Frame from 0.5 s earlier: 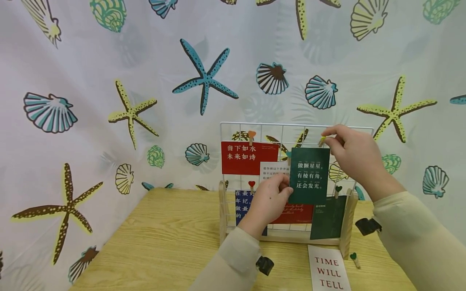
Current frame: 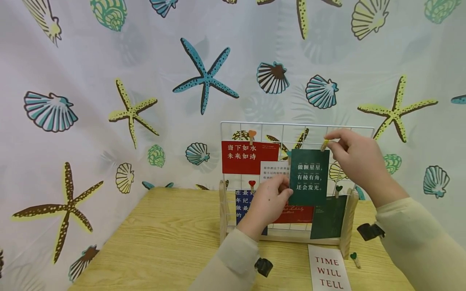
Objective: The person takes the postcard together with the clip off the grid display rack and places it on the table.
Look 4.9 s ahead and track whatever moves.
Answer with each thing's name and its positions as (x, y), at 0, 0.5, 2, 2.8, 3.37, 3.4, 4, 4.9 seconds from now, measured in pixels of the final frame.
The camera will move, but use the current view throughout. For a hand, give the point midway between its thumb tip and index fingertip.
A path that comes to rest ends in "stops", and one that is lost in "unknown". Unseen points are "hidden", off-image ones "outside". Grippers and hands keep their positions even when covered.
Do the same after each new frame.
dark green postcard with three lines of large white Chinese text: (309, 177) (308, 181) (306, 207) (301, 221) (296, 229) (296, 230) (293, 244) (291, 261)
wooden clip with yellow heart: (325, 145) (330, 149) (343, 180) (355, 202) (361, 216) (361, 217) (366, 227) (366, 242)
left hand: (274, 183) (274, 188) (270, 208) (266, 220) (263, 228) (263, 228) (259, 241) (256, 254)
right hand: (304, 141) (309, 146) (323, 175) (330, 191) (336, 204) (336, 205) (341, 215) (340, 228)

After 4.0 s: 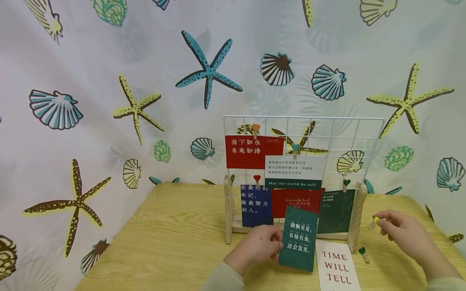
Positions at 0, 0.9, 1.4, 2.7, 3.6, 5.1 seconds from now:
dark green postcard with three lines of large white Chinese text: (299, 239) (297, 255) (300, 261) (299, 264) stops
wooden clip with yellow heart: (374, 222) (374, 237) (371, 248) (368, 252) stops
left hand: (264, 235) (262, 249) (265, 253) (265, 252) (267, 245) (264, 225)
right hand: (348, 210) (347, 223) (345, 232) (341, 235) (342, 231) (338, 214)

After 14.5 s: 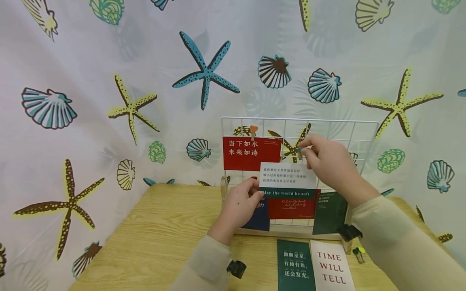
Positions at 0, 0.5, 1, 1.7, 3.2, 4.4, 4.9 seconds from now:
white postcard with green 'May the world be soft' stripe: (288, 181) (285, 186) (282, 191) (274, 199) (265, 210) (252, 229) (249, 239)
wooden clip with teal heart: (299, 154) (301, 161) (303, 168) (312, 182) (335, 208) (359, 223) (362, 231)
left hand: (249, 186) (247, 190) (243, 194) (236, 201) (227, 210) (216, 225) (214, 235)
right hand: (282, 149) (283, 156) (285, 162) (293, 174) (312, 198) (334, 211) (336, 218)

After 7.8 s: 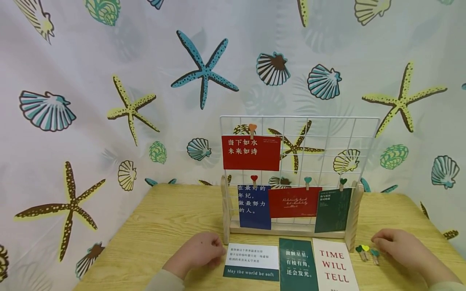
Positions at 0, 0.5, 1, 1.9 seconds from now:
left hand: (213, 241) (216, 233) (216, 228) (216, 220)
right hand: (345, 229) (341, 222) (334, 217) (318, 209)

